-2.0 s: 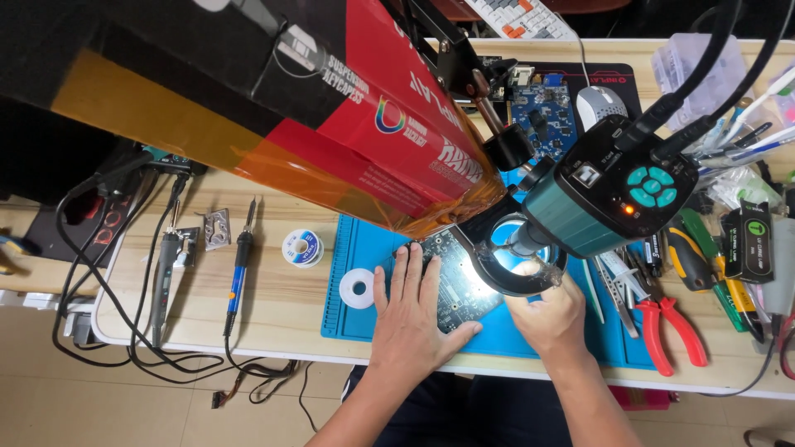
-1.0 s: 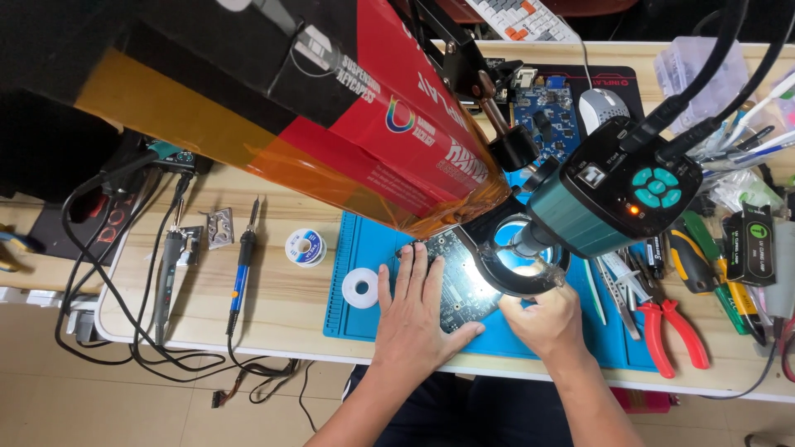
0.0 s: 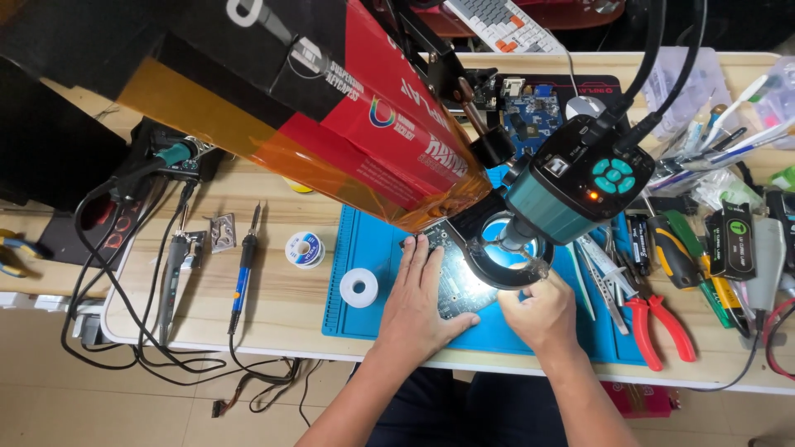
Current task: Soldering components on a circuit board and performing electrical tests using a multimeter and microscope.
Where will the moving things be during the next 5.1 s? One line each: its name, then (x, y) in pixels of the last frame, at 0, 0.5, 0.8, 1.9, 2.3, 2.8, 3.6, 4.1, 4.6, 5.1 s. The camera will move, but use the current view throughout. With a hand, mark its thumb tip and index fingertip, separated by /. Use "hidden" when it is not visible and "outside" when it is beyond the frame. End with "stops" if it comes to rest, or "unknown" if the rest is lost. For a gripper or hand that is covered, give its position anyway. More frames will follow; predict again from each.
left hand: (475, 320)/(437, 250) (475, 320)/(438, 252) (478, 317)/(442, 246) (486, 315)/(449, 244) (481, 314)/(445, 245) (474, 314)/(441, 247) (487, 317)/(443, 240) stops
right hand: (523, 288)/(524, 304) (517, 283)/(516, 298) (515, 276)/(515, 293) (519, 261)/(517, 278) (514, 261)/(514, 278) (517, 262)/(514, 276) (518, 268)/(516, 283) (510, 267)/(510, 286) (513, 265)/(511, 281) (515, 265)/(512, 279)

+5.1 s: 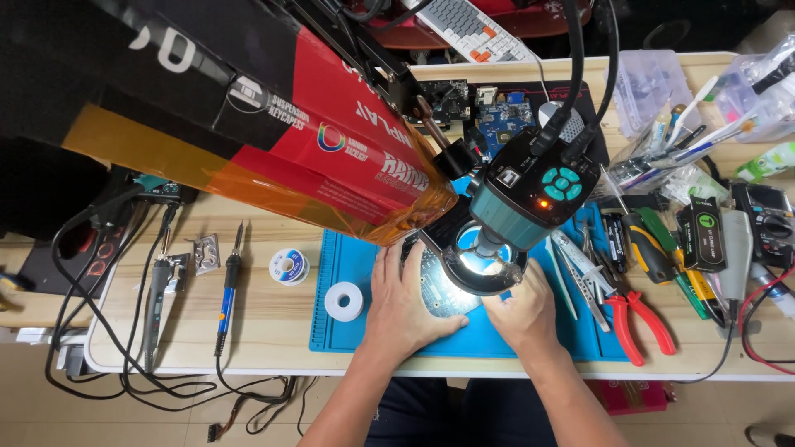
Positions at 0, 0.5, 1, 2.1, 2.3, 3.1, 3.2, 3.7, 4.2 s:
right hand: (493, 270)/(490, 284) (490, 266)/(486, 278) (486, 271)/(485, 283) (490, 265)/(491, 289) (487, 273)/(489, 291) (489, 284)/(492, 307) (489, 275)/(491, 296) (490, 269)/(486, 283) (488, 275)/(487, 288)

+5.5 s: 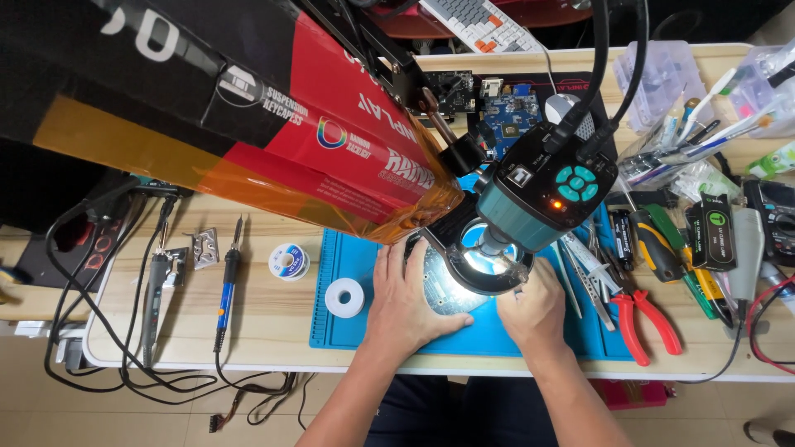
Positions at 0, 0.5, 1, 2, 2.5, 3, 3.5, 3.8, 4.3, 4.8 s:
small light-blue hand tool: (518, 289) (533, 283) (563, 269) (551, 253) stops
silver-handled precision knife: hidden hidden hidden hidden (660, 197) (588, 338) (528, 316) (542, 309) (531, 311) (530, 309)
right hand: (512, 272)/(504, 287) (533, 266)/(518, 261) (562, 263)/(564, 246) (586, 228)/(591, 231) (702, 166)/(711, 162) (547, 313)/(542, 292) (499, 288)/(501, 300) (505, 286)/(506, 292) (502, 292)/(499, 300) (505, 291)/(500, 301)

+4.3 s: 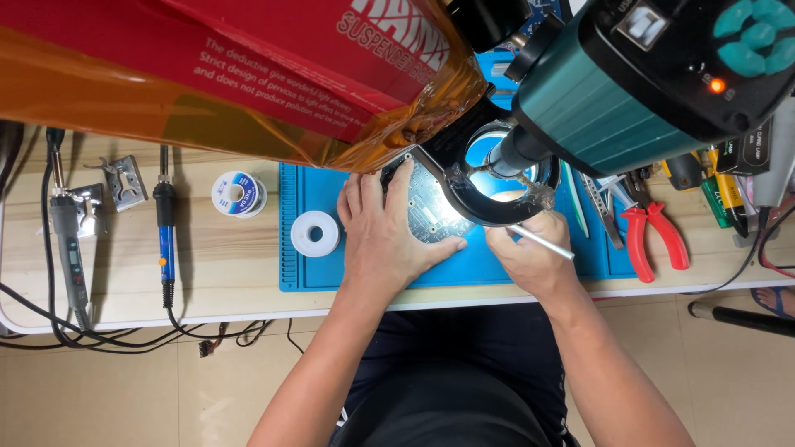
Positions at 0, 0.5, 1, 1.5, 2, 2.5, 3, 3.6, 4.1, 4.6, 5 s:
silver-handled precision knife: (532, 237) (531, 234) (530, 238) (523, 234) (516, 241) (515, 241) (515, 242) (484, 227) (492, 225) (497, 233) (496, 233)
right hand: (499, 216)/(496, 226) (502, 215)/(496, 228) (499, 217)/(502, 231) (494, 219)/(508, 238) (486, 225)/(478, 221) (485, 226)/(475, 220) (484, 223)/(481, 228) (487, 196)/(489, 219) (490, 176)/(491, 194) (476, 150)/(480, 171) (470, 138)/(476, 159)

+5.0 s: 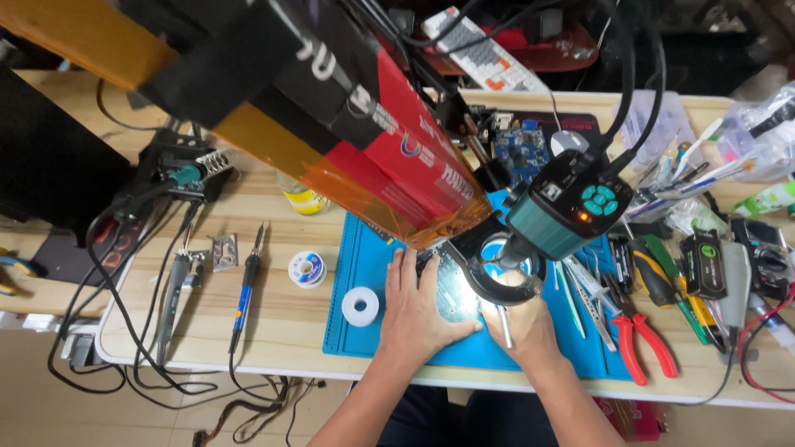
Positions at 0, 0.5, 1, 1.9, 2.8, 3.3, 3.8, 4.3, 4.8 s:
silver-handled precision knife: (503, 320) (513, 319) (498, 326) (498, 322) (521, 331) (525, 327) (519, 323) (523, 324) (526, 326)
right hand: (484, 248)/(488, 264) (500, 286)/(500, 295) (499, 288)/(498, 302) (492, 291)/(494, 305) (509, 300)/(513, 289) (500, 308)/(511, 326) (493, 308)/(498, 321) (490, 311)/(494, 321) (490, 307)/(492, 315)

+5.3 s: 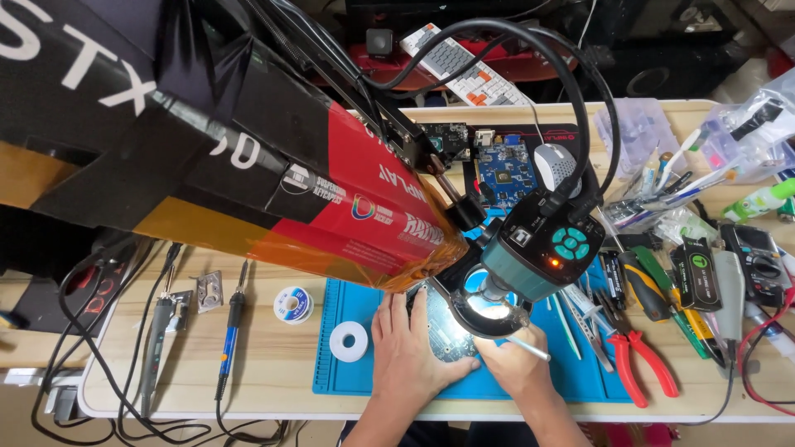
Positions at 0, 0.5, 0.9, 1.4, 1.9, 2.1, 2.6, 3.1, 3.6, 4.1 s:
right hand: (483, 328)/(487, 333) (489, 331)/(497, 345) (483, 329)/(490, 340) stops

